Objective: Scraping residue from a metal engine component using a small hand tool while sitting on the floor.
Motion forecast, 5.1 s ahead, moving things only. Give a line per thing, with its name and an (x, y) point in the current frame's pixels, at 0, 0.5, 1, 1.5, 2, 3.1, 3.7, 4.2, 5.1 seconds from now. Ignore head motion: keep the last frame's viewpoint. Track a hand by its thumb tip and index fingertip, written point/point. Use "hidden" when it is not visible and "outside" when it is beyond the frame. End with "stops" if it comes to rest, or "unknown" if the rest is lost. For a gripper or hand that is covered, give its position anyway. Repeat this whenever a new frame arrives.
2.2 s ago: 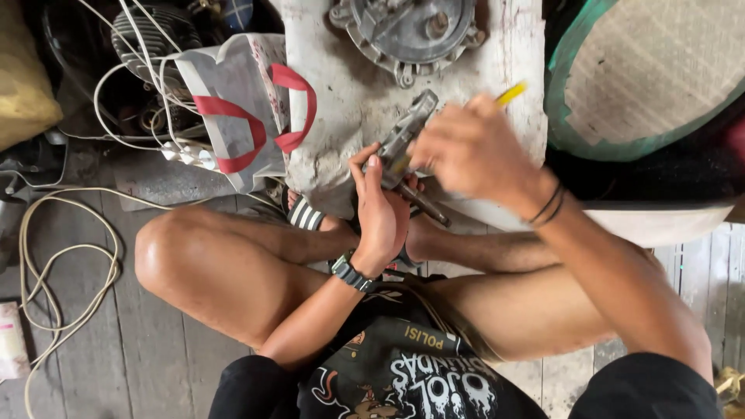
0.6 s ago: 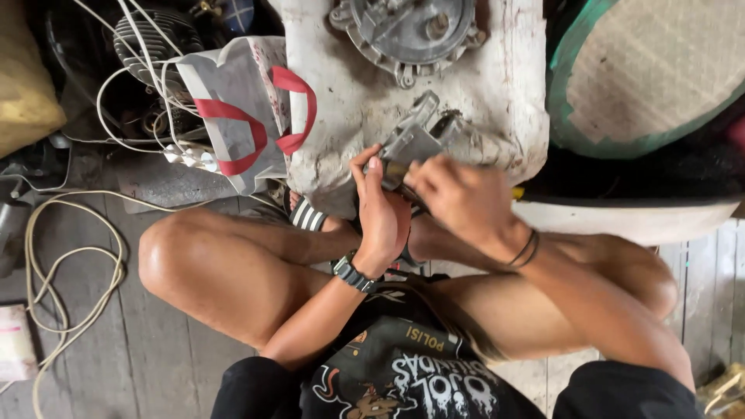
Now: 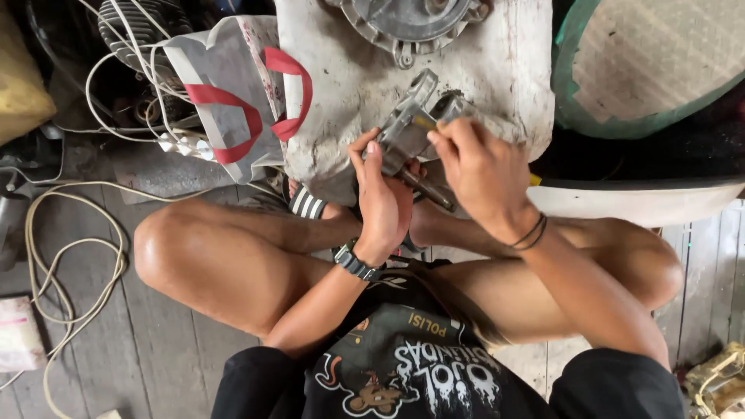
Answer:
forked metal bracket with shaft: (407, 133) (412, 136) (411, 128) (411, 134) (395, 138) (360, 154) (370, 153) (376, 166) (407, 196)
small yellow-handled wire brush: (475, 148) (465, 174) (442, 188) (445, 196) (487, 204) (486, 96) (450, 143) (459, 134) (472, 130)
left hand: (367, 141)/(377, 128) (367, 140)/(381, 125) (361, 146)/(373, 132) (366, 144)/(379, 129) (352, 164)/(363, 137) (356, 149)/(339, 131) (392, 160)/(363, 130) (404, 178)/(376, 137) (427, 202)/(428, 166)
right hand: (432, 131)/(447, 139) (424, 151)/(438, 164) (401, 163)/(416, 170) (406, 171)/(419, 177) (473, 181)/(467, 168) (476, 95)/(467, 66) (435, 144)/(441, 144) (452, 143)/(454, 141) (454, 138)/(469, 139)

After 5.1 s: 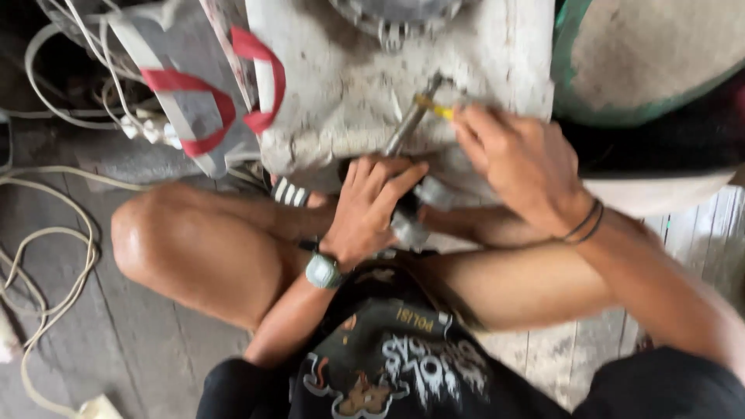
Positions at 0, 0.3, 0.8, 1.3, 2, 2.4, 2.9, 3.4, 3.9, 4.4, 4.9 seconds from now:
forked metal bracket with shaft: (405, 196) (414, 186) (417, 178) (411, 184) (407, 176) (416, 183) (371, 164) (358, 162) stops
small yellow-handled wire brush: (475, 122) (466, 144) (479, 128) (476, 138) (477, 125) (461, 145) (475, 108) (475, 111) (470, 132) (454, 149) (460, 139)
left hand: (426, 200)/(428, 164) (432, 195)/(437, 165) (424, 177)/(448, 169) (429, 184)/(449, 177) (432, 177)/(445, 176) (429, 189)/(440, 161) (403, 178)/(368, 147) (376, 161)/(332, 121) (357, 156)/(335, 125) stops
right hand: (456, 132)/(471, 131) (450, 155)/(448, 153) (467, 130)/(478, 132) (460, 142)/(468, 145) (458, 129)/(472, 132) (445, 151)/(452, 151) (460, 121)/(466, 118) (456, 109)/(467, 112) (451, 136)/(461, 138) (434, 145)/(445, 153) (441, 141)/(453, 147)

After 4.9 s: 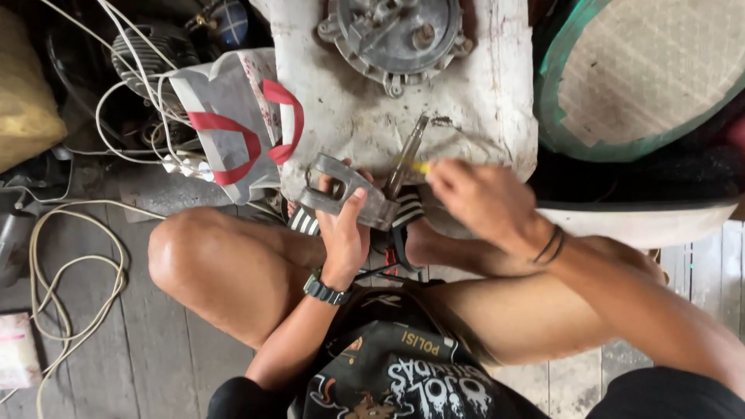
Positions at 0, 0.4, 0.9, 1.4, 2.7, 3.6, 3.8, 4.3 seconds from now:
forked metal bracket with shaft: (363, 200) (366, 201) (368, 201) (369, 196) (363, 192) (414, 216) (407, 213) (370, 187)
small yellow-handled wire brush: (454, 178) (452, 183) (483, 141) (456, 136) (481, 144) (495, 155) (486, 155) (447, 187)
left hand: (361, 188)/(343, 163) (364, 192)/(347, 166) (387, 201)/(361, 171) (394, 202)/(366, 176) (372, 185)/(349, 165) (412, 229)/(441, 190) (420, 221)/(419, 186) (394, 195)/(374, 164)
right hand: (437, 179)/(447, 185) (429, 183)/(440, 188) (469, 140)/(474, 138) (435, 130)/(440, 133) (462, 148)/(469, 141) (471, 150)/(479, 149) (455, 146)/(465, 143) (420, 176)/(422, 175)

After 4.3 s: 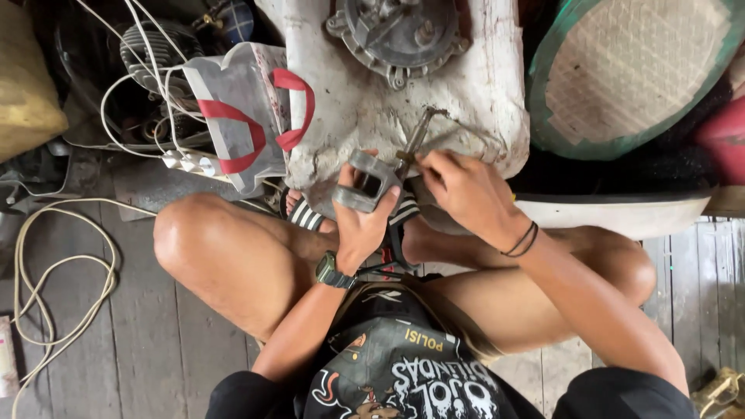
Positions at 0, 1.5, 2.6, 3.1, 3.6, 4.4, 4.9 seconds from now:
forked metal bracket with shaft: (375, 180) (380, 156) (393, 147) (397, 146) (393, 141) (393, 153) (403, 155)
small yellow-handled wire brush: (451, 180) (437, 179) (453, 187) (439, 184) (437, 180) (452, 173) (473, 171)
left hand: (398, 189)/(379, 158) (351, 140)/(356, 129) (354, 131)/(370, 120) (350, 135)/(371, 118) (347, 132)/(374, 118) (347, 129)/(376, 114) (380, 102)/(413, 120)
right hand: (424, 170)/(426, 168) (411, 169)/(413, 166) (414, 167)/(414, 172) (410, 173)/(408, 173) (404, 168)/(407, 173) (419, 157)/(421, 161) (442, 159)/(454, 165)

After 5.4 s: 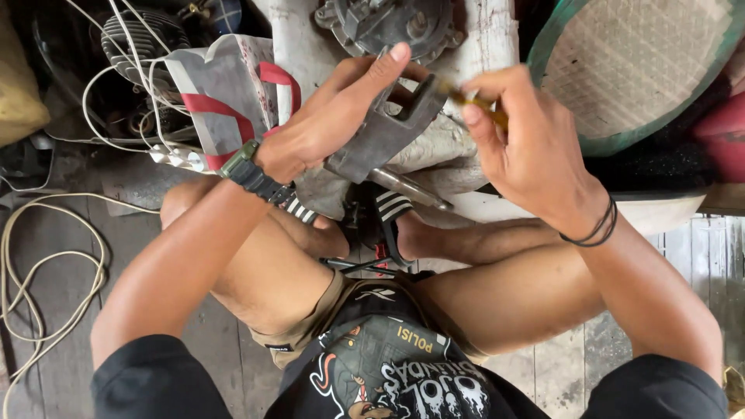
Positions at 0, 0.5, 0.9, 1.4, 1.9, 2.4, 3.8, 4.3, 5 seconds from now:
forked metal bracket with shaft: (382, 137) (366, 148) (370, 150) (371, 147) (372, 145) (381, 149) (399, 131) (397, 137) (396, 138)
small yellow-handled wire brush: (503, 121) (489, 90) (481, 97) (489, 86) (510, 56) (501, 115) (466, 134) (465, 156) (463, 156)
left hand: (398, 51)/(427, 88) (389, 78)/(378, 126) (389, 89)/(375, 130) (387, 85)/(381, 128) (378, 69)/(375, 122) (379, 69)/(382, 86) (403, 151)/(389, 86) (403, 158)/(387, 92) (403, 159)/(386, 96)
right hand: (466, 108)/(478, 89) (411, 130)/(438, 125) (409, 140)/(429, 140) (432, 121)/(422, 134) (426, 101)/(454, 98) (428, 115)/(462, 123) (432, 125)/(441, 104) (449, 138)/(455, 117) (447, 141)/(450, 130)

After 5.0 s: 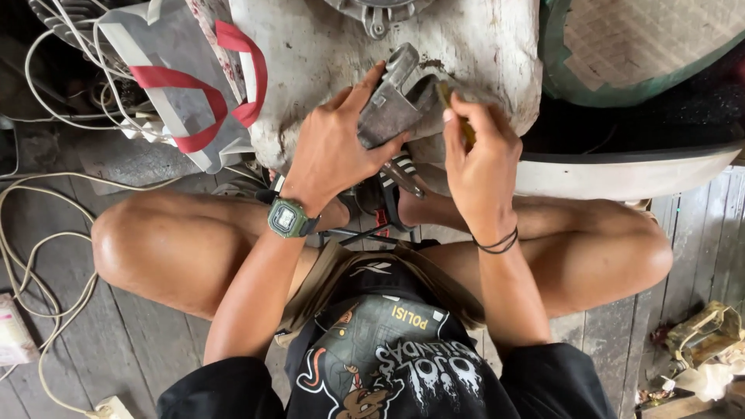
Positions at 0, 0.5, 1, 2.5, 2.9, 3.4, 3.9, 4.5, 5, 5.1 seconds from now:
small yellow-handled wire brush: (469, 135) (472, 145) (473, 144) (469, 139) (446, 161) (455, 134) (480, 86) (449, 86) (441, 90) (465, 57)
right hand: (450, 117)/(453, 104) (440, 128)/(442, 116) (438, 126)/(442, 126) (442, 119)/(444, 104) (414, 131)/(422, 135) (421, 111)/(425, 106) (420, 95)/(410, 92) (396, 121)/(402, 116) (389, 123)/(395, 123) (405, 88)/(420, 94)

